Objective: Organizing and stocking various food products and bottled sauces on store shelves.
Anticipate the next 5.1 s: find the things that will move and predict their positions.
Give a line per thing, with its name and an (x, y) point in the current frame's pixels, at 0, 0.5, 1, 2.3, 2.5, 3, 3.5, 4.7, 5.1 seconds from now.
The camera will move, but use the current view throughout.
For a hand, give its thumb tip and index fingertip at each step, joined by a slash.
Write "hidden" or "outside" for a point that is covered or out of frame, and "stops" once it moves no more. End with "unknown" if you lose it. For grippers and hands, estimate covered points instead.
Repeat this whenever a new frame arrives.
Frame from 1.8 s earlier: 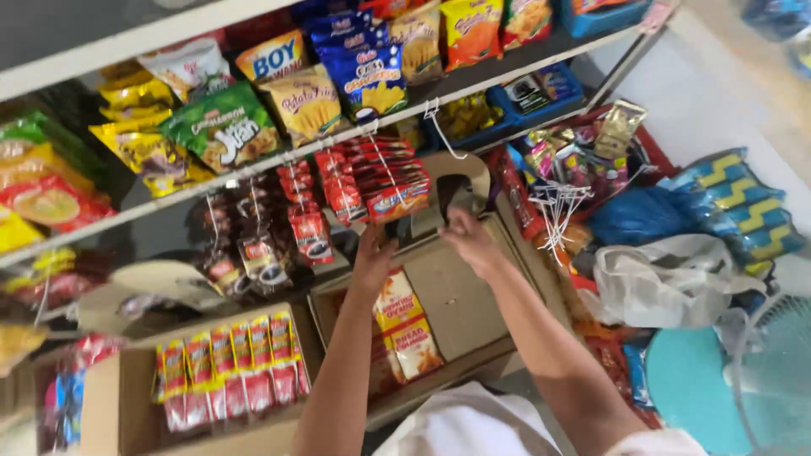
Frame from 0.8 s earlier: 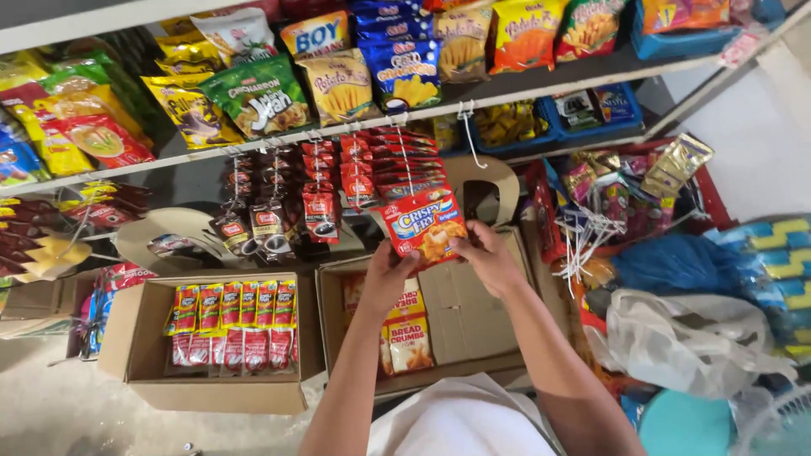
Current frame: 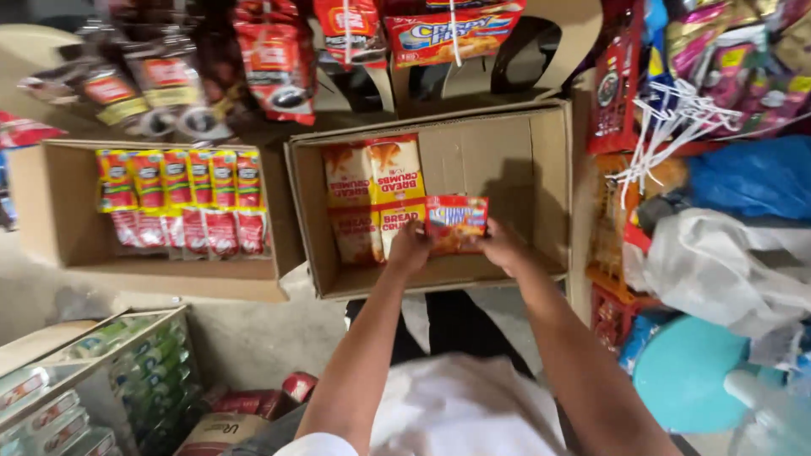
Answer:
red Crispy Fry packet: (456, 223) (449, 217) (445, 221) (447, 241) stops
red Crispy Fry packet: hidden hidden hidden (452, 145) (473, 198) (463, 215) (465, 207) (447, 204) (443, 215)
left hand: (436, 230)/(427, 228) (429, 235)/(420, 234) (433, 234)/(430, 236) (414, 188)/(410, 162) (435, 217)/(435, 207) (436, 220)/(431, 213) (438, 212)/(444, 195) (424, 206)/(431, 187) (421, 228)/(416, 200)
right hand: (469, 236)/(469, 224) (455, 219)/(463, 215) (452, 225)/(465, 221) (492, 161)/(509, 140) (495, 208)/(496, 186) (487, 213)/(489, 207) (473, 235)/(473, 229) (463, 218)/(466, 215) (450, 236)/(453, 223)

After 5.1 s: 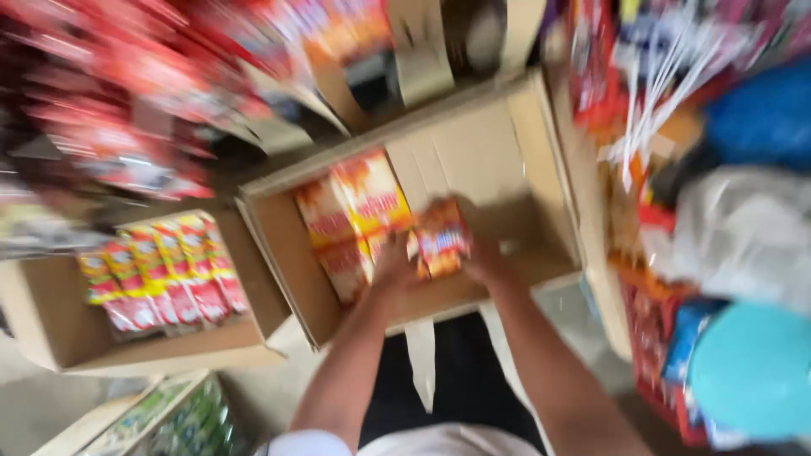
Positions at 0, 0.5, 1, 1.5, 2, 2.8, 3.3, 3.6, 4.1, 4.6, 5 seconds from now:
red Crispy Fry packet: hidden outside (334, 1) (335, 130) (435, 239) (459, 251) (419, 166) (415, 159) (413, 191) stops
red Crispy Fry packet: hidden hidden hidden hidden hidden hidden hidden hidden (340, 1) outside (330, 14)
left hand: (418, 255)/(407, 225) (332, 114)/(296, 78) (313, 64)/(308, 55) (306, 216)/(307, 190) (384, 275)/(389, 262) (432, 240)/(429, 231) (398, 190)/(395, 169) (397, 185)/(401, 159) (372, 177)/(353, 146) (291, 62)/(299, 44) (284, 94)/(287, 78)
right hand: (455, 255)/(457, 241) (405, 84)/(433, 53) (356, 11)/outside (392, 113)/(397, 99) (468, 249)/(467, 223) (483, 249)/(486, 232) (443, 176)/(451, 148) (429, 165)/(428, 127) (418, 174)/(427, 141) (350, 16)/outside (331, 13)/(350, 3)

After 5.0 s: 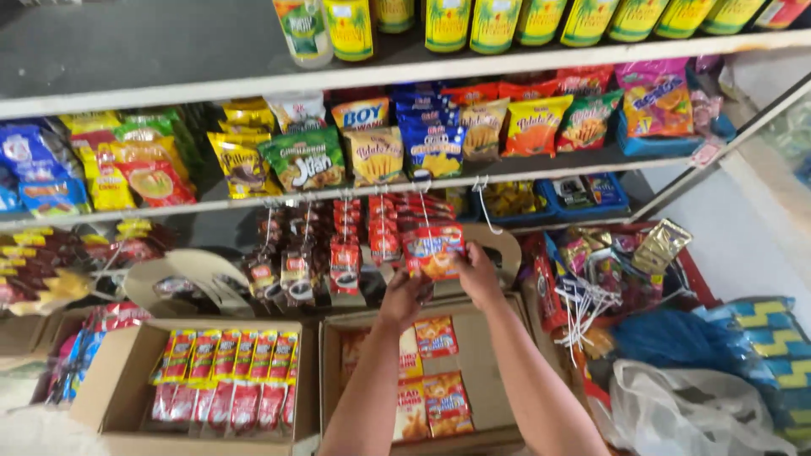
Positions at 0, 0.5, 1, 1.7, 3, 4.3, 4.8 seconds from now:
red Crispy Fry packet: (433, 251) (431, 275) (447, 339) (457, 364) (447, 396) (436, 360) (436, 360)
red Crispy Fry packet: hidden hidden hidden hidden (430, 258) (430, 258) (427, 232)
left hand: (417, 272)/(417, 267) (420, 296)/(423, 284) (435, 363)/(437, 346) (447, 402)/(442, 381) (428, 408)/(425, 403) (426, 362)/(418, 343) (414, 266)/(411, 260)
right hand: (452, 253)/(455, 251) (451, 274)/(452, 274) (470, 343)/(469, 335) (467, 397)/(469, 379) (469, 408)/(471, 403) (454, 370)/(459, 357) (441, 244)/(451, 242)

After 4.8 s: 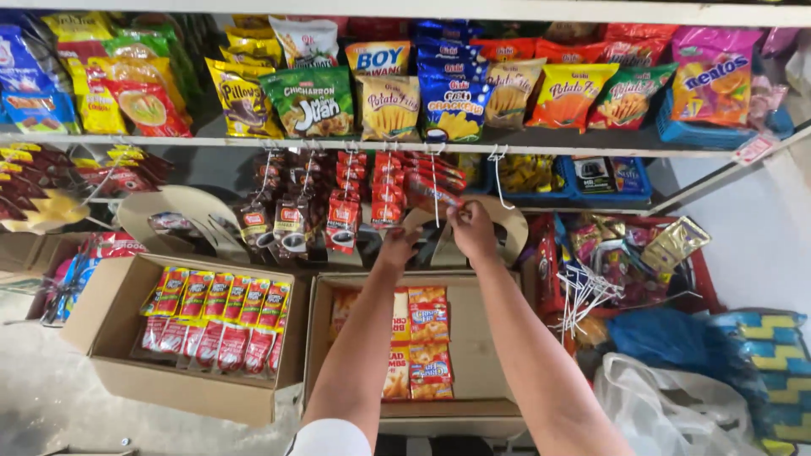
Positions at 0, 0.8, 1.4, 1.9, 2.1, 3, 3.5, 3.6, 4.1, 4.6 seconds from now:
red Crispy Fry packet: (435, 199) (442, 284) (475, 362) (466, 382) (464, 372) (462, 384) (475, 391) stops
red Crispy Fry packet: hidden hidden hidden hidden hidden hidden (436, 195) (440, 195) (439, 196) (445, 215)
left hand: (419, 232)/(416, 225) (428, 306)/(428, 300) (461, 372)/(453, 362) (450, 388)/(444, 384) (444, 379)/(441, 375) (450, 408)/(441, 396) (426, 252)/(411, 230) (440, 247)/(425, 223) (448, 245)/(423, 216) (441, 249)/(418, 223)
right hand: (449, 212)/(459, 210) (477, 273)/(478, 271) (486, 357)/(495, 350) (471, 386)/(470, 377) (479, 376)/(477, 361) (465, 390)/(474, 378) (456, 224)/(465, 215) (453, 204)/(463, 202) (452, 205)/(466, 210) (461, 212)/(469, 207)

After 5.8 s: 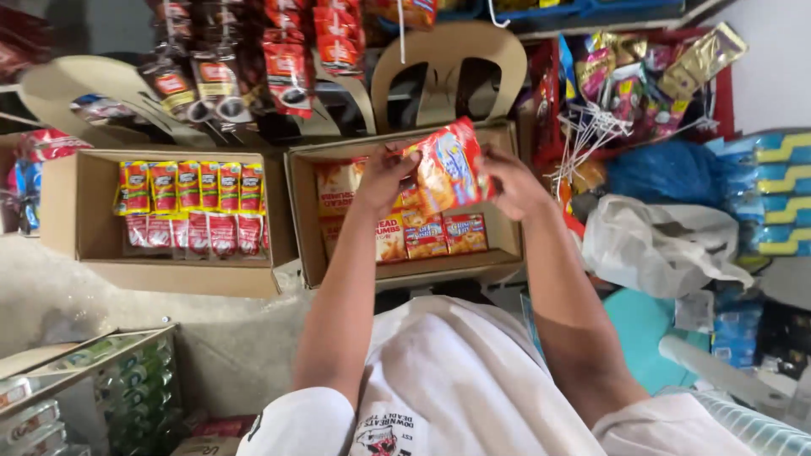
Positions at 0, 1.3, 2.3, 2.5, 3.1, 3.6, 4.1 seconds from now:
red Crispy Fry packet: (446, 167) (447, 194) (453, 202) stops
red Crispy Fry packet: hidden hidden outside outside outside (399, 31) (388, 91)
left hand: (417, 157)/(413, 148) (433, 199)/(427, 189) (420, 179)/(419, 169) (402, 112)/(399, 96) (404, 22)/(370, 1) (388, 55)/(384, 39) (373, 116)/(369, 105)
right hand: (479, 160)/(470, 154) (454, 207)/(459, 183) (433, 194)/(443, 179) (426, 125)/(439, 116) (424, 0)/(436, 0) (413, 17)/(421, 16) (410, 81)/(417, 76)

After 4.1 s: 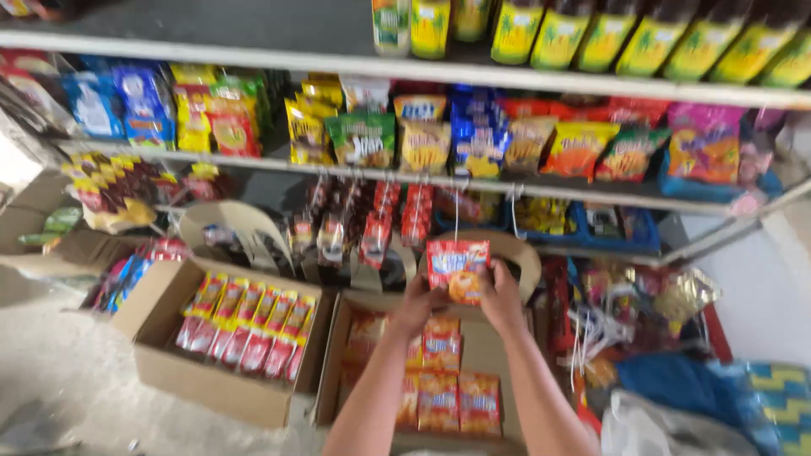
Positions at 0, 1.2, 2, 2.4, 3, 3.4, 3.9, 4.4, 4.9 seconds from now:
red Crispy Fry packet: (457, 271) (503, 427) (484, 337) (478, 337) (486, 308) stops
red Crispy Fry packet: hidden (446, 224) (446, 224) (446, 224) (446, 224) (456, 207) (454, 232) (459, 255) (467, 291)
left hand: (443, 285)/(440, 278) (473, 418)/(473, 406) (459, 348)/(454, 335) (465, 355)/(458, 332) (460, 322)/(453, 301) (452, 219)/(446, 208) (436, 237)/(442, 234) (444, 266)/(441, 255) (457, 276)/(457, 267)
right hand: (479, 267)/(483, 266) (517, 421)/(518, 412) (484, 351)/(495, 333) (476, 348)/(486, 326) (465, 337)/(468, 322) (468, 210)/(484, 202) (474, 219)/(476, 214) (477, 239)/(474, 231) (485, 290)/(491, 276)

